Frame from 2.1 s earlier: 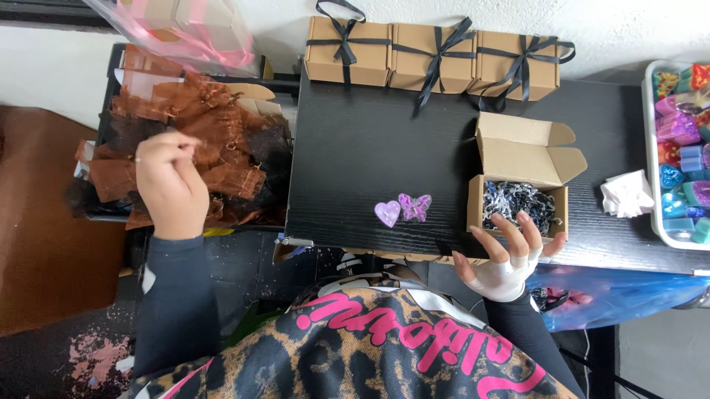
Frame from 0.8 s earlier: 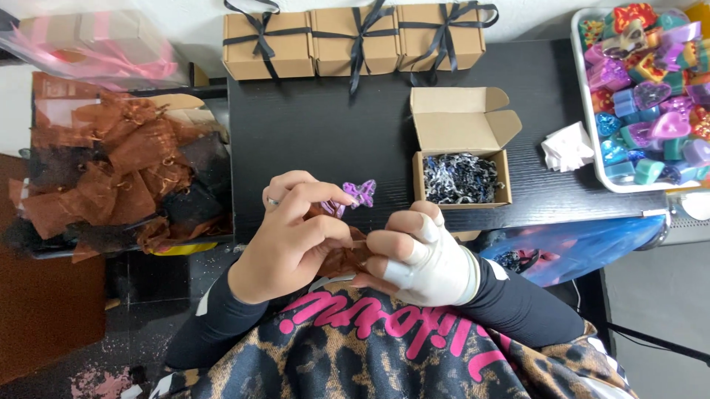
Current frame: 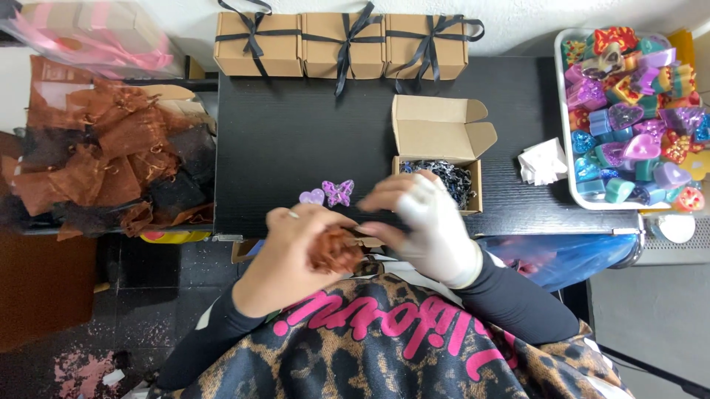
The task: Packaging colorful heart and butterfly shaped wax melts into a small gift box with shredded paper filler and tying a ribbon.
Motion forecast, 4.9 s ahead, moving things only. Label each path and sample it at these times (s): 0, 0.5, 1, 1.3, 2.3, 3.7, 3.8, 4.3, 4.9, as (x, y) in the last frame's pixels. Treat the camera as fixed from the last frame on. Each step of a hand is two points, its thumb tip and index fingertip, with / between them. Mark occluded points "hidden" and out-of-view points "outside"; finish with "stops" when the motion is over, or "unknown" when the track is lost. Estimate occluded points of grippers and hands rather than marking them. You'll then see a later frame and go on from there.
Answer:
purple butterfly wax melt: (337, 193) (333, 189) (390, 254) (402, 231) (392, 233) (397, 223) (397, 223) (400, 232) (387, 272)
brown organza pouch: (334, 250) (302, 246) (360, 241) (395, 228) (391, 233) (396, 248) (396, 247) (401, 248) (393, 262)
left hand: (351, 279)/(355, 232) (317, 246)/(300, 219) (370, 249)/(366, 213) (390, 244)/(402, 203) (406, 255)/(398, 181) (382, 227)/(401, 192) (383, 225)/(403, 196) (391, 237)/(407, 207) (382, 223)/(381, 222)
right hand: (365, 254)/(366, 217) (340, 209)/(342, 179) (399, 275)/(390, 229) (417, 255)/(417, 209) (395, 260)/(401, 208) (425, 237)/(434, 217) (429, 247)/(433, 222) (420, 251)/(433, 240) (425, 259)/(433, 245)

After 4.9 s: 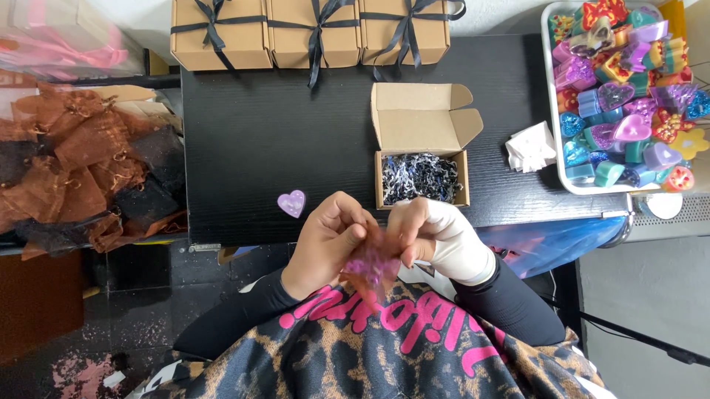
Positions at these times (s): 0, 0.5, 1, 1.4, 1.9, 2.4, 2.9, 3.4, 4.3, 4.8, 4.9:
purple butterfly wax melt: (372, 268) (371, 252) (379, 256) (369, 248) (413, 250) (404, 230) (411, 186) (404, 176) (399, 182) stops
brown organza pouch: (373, 264) (375, 244) (379, 246) (372, 242) (415, 243) (407, 226) (414, 187) (407, 176) (399, 183) stops
left hand: (360, 222)/(360, 220) (364, 216)/(356, 212) (349, 204)/(355, 187) (334, 189)/(334, 170) (367, 252)/(395, 201) (397, 238)/(406, 207) (415, 212)/(405, 156) (403, 195)/(398, 165) (394, 202)/(396, 169) (317, 228)/(296, 184) (307, 235)/(281, 188)
right hand: (404, 261)/(413, 245) (391, 246)/(404, 217) (411, 249)/(424, 227) (434, 246)/(450, 231) (497, 233)/(504, 221) (456, 211)/(450, 183) (431, 173)/(430, 169) (431, 177)/(433, 156) (411, 200)/(402, 160) (415, 201)/(406, 164) (405, 199)/(396, 162)

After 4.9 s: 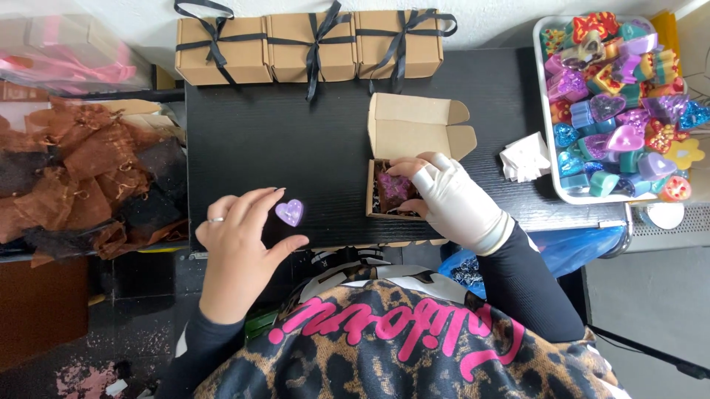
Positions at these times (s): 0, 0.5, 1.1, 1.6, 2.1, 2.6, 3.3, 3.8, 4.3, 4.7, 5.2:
lilac heart wax melt: (290, 212) (294, 212) (403, 240) (406, 255) (410, 259) (398, 272) (372, 254) (354, 253) (343, 249) (357, 248) (379, 237)
brown organza pouch: hidden hidden (376, 233) (371, 238) (361, 272) (364, 266) (368, 253) (360, 246) (354, 240) (363, 254) (396, 238)
left hand: (308, 241)/(283, 195) (313, 226)/(298, 197) (404, 274)/(401, 211) (384, 289)/(378, 190) (358, 273)/(345, 256) (380, 293)/(377, 207) (386, 270)/(388, 207) (377, 265)/(371, 198) (342, 223)/(339, 180) (360, 257)/(326, 168) (390, 244)/(354, 175)
right hand: (403, 207)/(394, 170) (400, 206)/(389, 171) (407, 266)/(390, 213) (402, 287)/(389, 240) (415, 289)/(391, 245) (389, 303)/(387, 254) (379, 272)/(368, 239) (384, 244)/(389, 235) (385, 255)/(394, 232) (415, 313)/(426, 294) (399, 254)/(403, 224)

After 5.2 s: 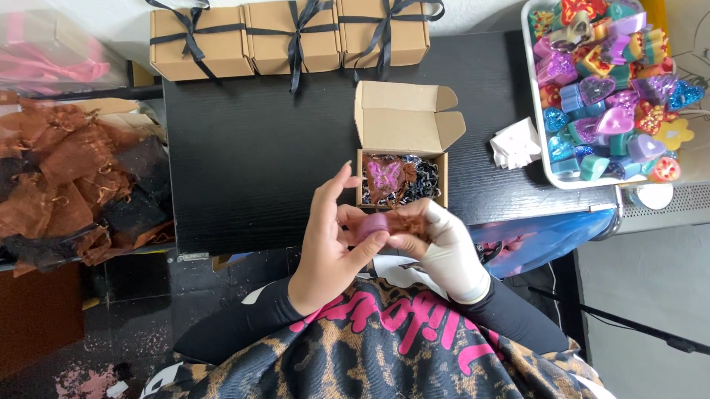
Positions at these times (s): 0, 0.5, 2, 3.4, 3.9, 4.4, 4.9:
purple butterfly wax melt: (384, 175) (384, 175) (384, 175) (384, 175) (366, 188) hidden hidden
lilac heart wax melt: (372, 227) (434, 197) (410, 191) (410, 191) (407, 193) hidden hidden
brown organza pouch: (387, 178) (387, 178) (387, 178) (387, 178) (366, 190) hidden hidden
brown organza pouch: (388, 227) (437, 191) (411, 187) (411, 187) (407, 192) hidden hidden
small cardboard gift box: (403, 180) (403, 180) (394, 188) (391, 185) (392, 192) (389, 220) (382, 220)
left hand: (383, 234)/(344, 165) (375, 220)/(370, 209) (396, 207)/(397, 184) (386, 211)/(360, 157) (380, 225)/(312, 148) (360, 231)/(351, 179) (367, 248)/(339, 183)
right hand: (393, 244)/(396, 213) (447, 178)/(440, 165) (425, 223)/(437, 191) (448, 147)/(463, 118) (441, 191)/(444, 122) (407, 265)/(419, 184) (400, 246)/(422, 180)

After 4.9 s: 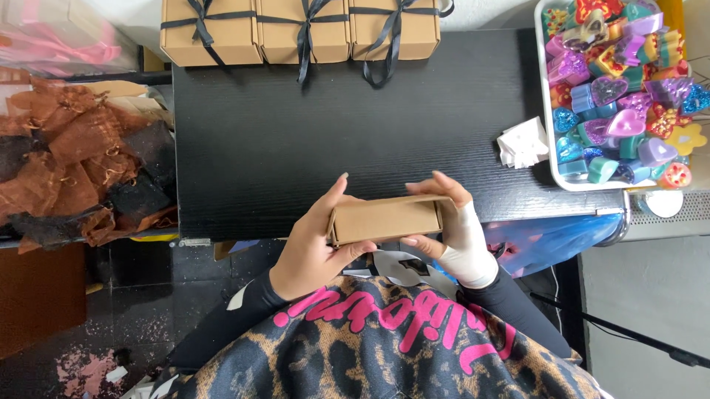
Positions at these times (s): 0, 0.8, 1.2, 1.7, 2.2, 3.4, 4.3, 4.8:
small cardboard gift box: (388, 221) (385, 229) (393, 221) (405, 170) (409, 167) (403, 164) stops
black satin ribbon: hidden hidden hidden hidden hidden (481, 258) (383, 208) (443, 255)
left hand: (372, 248)/(347, 182) (364, 247)/(359, 219) (383, 255)/(370, 171) (401, 208)/(401, 143) (408, 203)/(404, 138) (482, 276)/(489, 254) (334, 238)/(358, 242) (429, 251)/(428, 248)
right hand: (406, 247)/(430, 181) (414, 255)/(415, 218) (434, 238)/(442, 234) (516, 244)/(525, 244) (505, 248)/(505, 247) (484, 271)/(486, 261) (490, 237)/(493, 236) (479, 273)/(470, 260)

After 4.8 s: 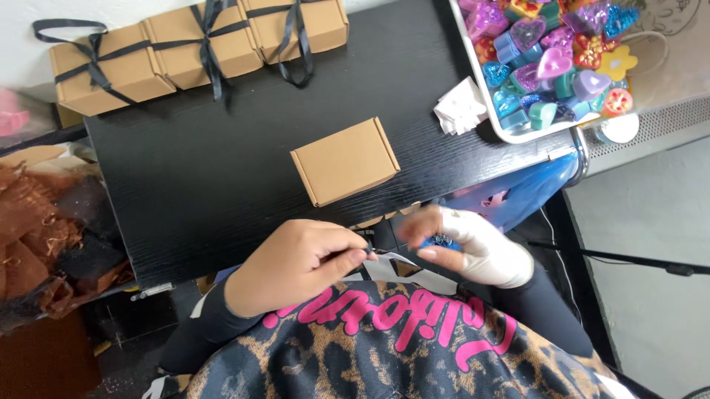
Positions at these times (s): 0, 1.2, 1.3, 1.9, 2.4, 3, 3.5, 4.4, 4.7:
small cardboard gift box: (345, 161) (345, 161) (345, 161) (308, 171) (295, 237) (292, 236) (297, 211) (284, 204) (292, 213)
black satin ribbon: (377, 252) (317, 250) (303, 261) (277, 234) (312, 226) (358, 217) (370, 195) (366, 227) (371, 198)
left hand: (361, 251)/(364, 247) (240, 255)/(244, 265) (245, 259)/(249, 269) (260, 223)/(292, 219) (250, 252)/(279, 221) (265, 241)/(286, 219) (280, 206)/(250, 190) (354, 235)/(356, 182) (349, 266)/(300, 163)
right hand: (421, 259)/(414, 246) (408, 238)/(398, 222) (405, 216)/(393, 197) (300, 229)/(321, 139) (343, 199)/(303, 178) (363, 184)/(356, 147) (382, 166)/(375, 156) (339, 191)/(329, 174) (350, 171)/(338, 154)

